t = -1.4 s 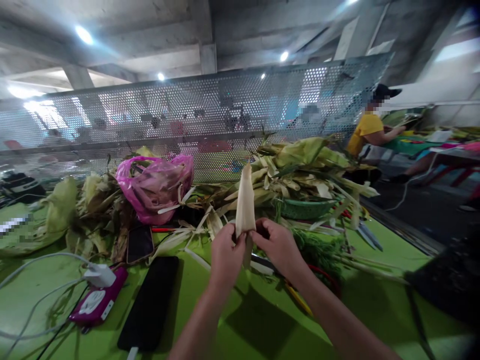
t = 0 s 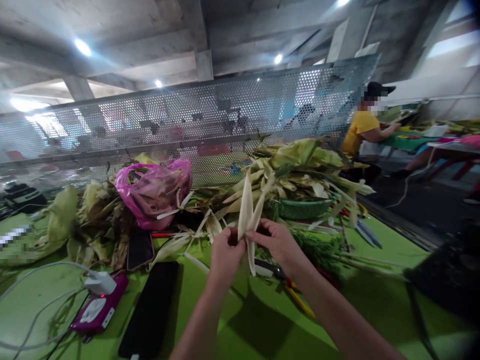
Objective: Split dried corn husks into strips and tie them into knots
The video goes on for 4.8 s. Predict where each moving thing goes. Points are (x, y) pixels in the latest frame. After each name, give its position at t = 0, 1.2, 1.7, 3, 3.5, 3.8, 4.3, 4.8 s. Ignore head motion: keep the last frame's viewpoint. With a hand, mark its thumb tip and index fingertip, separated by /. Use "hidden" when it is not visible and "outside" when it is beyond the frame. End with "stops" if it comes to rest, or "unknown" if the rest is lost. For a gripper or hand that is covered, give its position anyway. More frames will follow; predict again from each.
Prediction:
pale dried corn husk: (248, 220) (250, 215) (232, 216) (247, 218) (244, 222) (270, 204) (243, 220) (257, 215)
left hand: (246, 237)/(244, 236) (241, 233)/(243, 235) (198, 220)/(195, 219) (242, 231)/(239, 233) (235, 228)/(234, 234) (202, 221)/(199, 227) (242, 230)/(242, 234) (253, 248)/(252, 228)
right hand: (246, 232)/(246, 229) (249, 234)/(245, 232) (271, 219)/(274, 219) (242, 238)/(242, 233) (240, 243)/(237, 238) (321, 223)/(329, 232) (241, 238)/(241, 237) (251, 230)/(255, 222)

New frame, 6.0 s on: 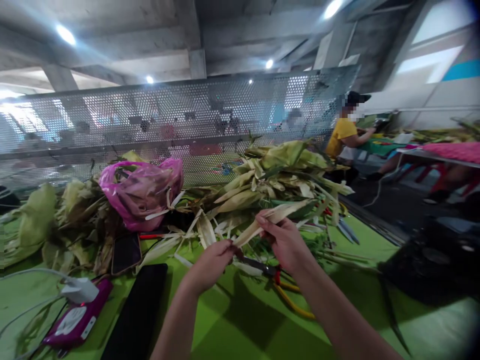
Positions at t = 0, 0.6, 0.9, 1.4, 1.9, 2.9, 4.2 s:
pale dried corn husk: (266, 220) (252, 229) (246, 231) (193, 225) (170, 225) (178, 221) (193, 223)
scissors with red and yellow handles: (279, 277) (279, 277) (279, 277) (279, 277) (279, 277) (274, 275) (238, 276)
left hand: (236, 247)/(243, 259) (245, 243)/(249, 242) (238, 238)/(242, 249) (195, 216)/(199, 227) (169, 213)/(176, 222) (180, 214)/(187, 222) (197, 217)/(203, 227)
right hand: (257, 218)/(259, 218) (244, 230)/(246, 231) (249, 224)/(248, 219) (250, 260)/(247, 257) (224, 273)/(210, 264) (276, 274)/(267, 269) (260, 244)/(252, 244)

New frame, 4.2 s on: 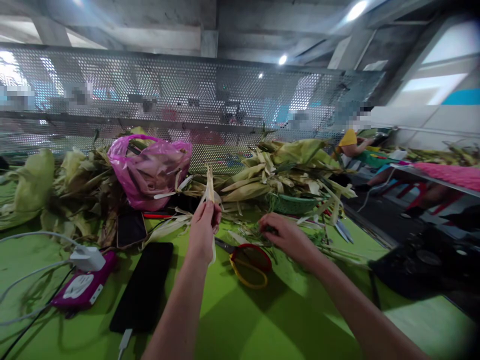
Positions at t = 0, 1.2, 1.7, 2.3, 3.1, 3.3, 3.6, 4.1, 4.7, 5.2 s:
pale dried corn husk: (210, 205) (224, 214) (230, 211) (240, 218) (241, 218) (235, 216) (232, 225) (263, 231) (248, 217) (240, 214)
left hand: (215, 200)/(219, 211) (227, 204)/(227, 216) (236, 209)/(238, 220) unknown
right hand: (267, 234)/(259, 233) (285, 230)/(272, 219) (242, 223)/(241, 225) (255, 221)/(252, 225) (255, 226)/(255, 232) (251, 227)/(248, 231) (249, 230)/(243, 233) (265, 219)/(263, 224) (258, 219)/(260, 231) (259, 214)/(259, 218)

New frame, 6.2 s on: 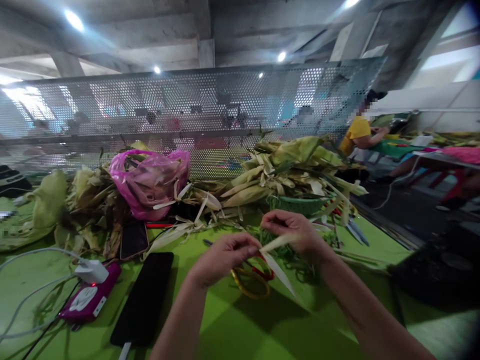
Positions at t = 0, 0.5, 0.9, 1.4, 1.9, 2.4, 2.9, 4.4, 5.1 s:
pale dried corn husk: (263, 250) (236, 231) (254, 239) (238, 231) (237, 222) (248, 226) (243, 253) (255, 261) (253, 257)
left hand: (255, 248)/(257, 252) (233, 227)/(236, 233) (250, 240)/(248, 243) (234, 228)/(236, 233) (234, 223)/(236, 224) (242, 231)/(248, 227) (239, 230)/(241, 235) (252, 239)/(251, 238) (246, 236)/(242, 233)
right hand: (261, 225)/(262, 229) (245, 241)/(236, 244) (258, 227)/(254, 231) (243, 239)/(238, 245) (246, 232)/(243, 225) (250, 225)/(251, 229) (250, 231)/(251, 232) (255, 232)/(246, 227) (254, 237)/(252, 239)

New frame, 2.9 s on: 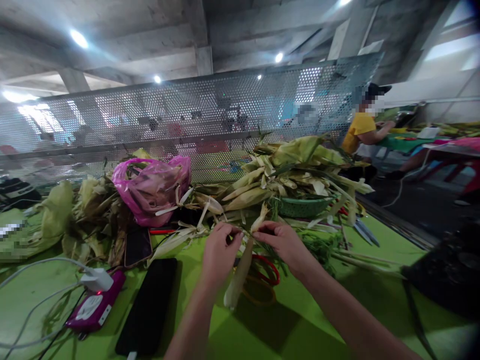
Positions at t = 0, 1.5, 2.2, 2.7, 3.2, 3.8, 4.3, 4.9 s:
pale dried corn husk: (245, 257) (258, 265) (256, 261) (249, 261) (251, 266) (253, 267) (252, 268) (247, 256)
left hand: (241, 234)/(243, 239) (254, 243)/(254, 242) (248, 240)/(244, 237) (242, 241)/(246, 235) (242, 236)/(249, 234) (243, 236)/(249, 237) (245, 237)/(250, 237) (246, 231)/(243, 234)

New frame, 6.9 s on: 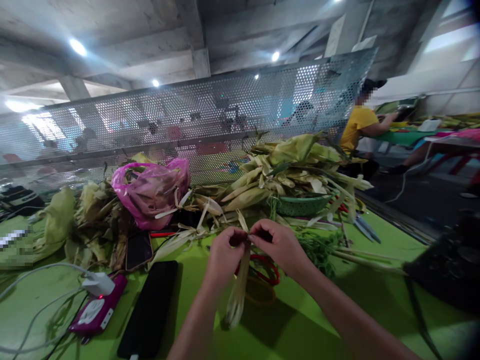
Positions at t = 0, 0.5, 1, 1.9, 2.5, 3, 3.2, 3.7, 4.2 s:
left hand: (246, 241)/(248, 238) (245, 238)/(246, 236) (244, 231)/(245, 234) (241, 237)/(246, 232) (247, 235)/(249, 238) (249, 238)/(250, 238) (247, 238)/(248, 236) (250, 238)/(253, 231) (240, 228)/(240, 231)

